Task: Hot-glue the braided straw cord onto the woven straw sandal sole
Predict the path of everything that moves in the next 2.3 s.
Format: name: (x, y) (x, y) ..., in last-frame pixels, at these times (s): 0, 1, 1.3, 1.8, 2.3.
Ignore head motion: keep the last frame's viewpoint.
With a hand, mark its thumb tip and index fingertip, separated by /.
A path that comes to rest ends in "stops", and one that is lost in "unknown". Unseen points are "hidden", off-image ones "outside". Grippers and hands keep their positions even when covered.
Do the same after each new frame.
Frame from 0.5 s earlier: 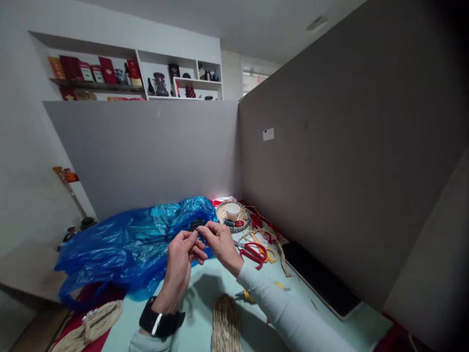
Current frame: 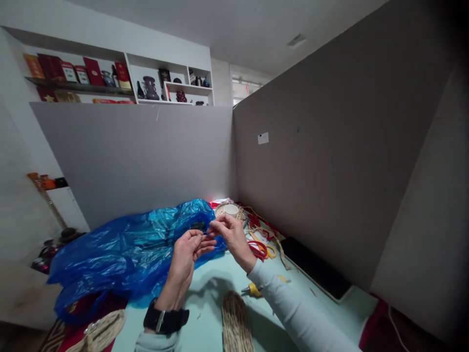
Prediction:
thin pale strand: (206, 233) hidden hidden (214, 241) (216, 239)
right hand: (208, 221)/(207, 215) (188, 262)/(188, 244) (204, 248)/(206, 234) (211, 237)/(210, 229) (220, 236)/(220, 228)

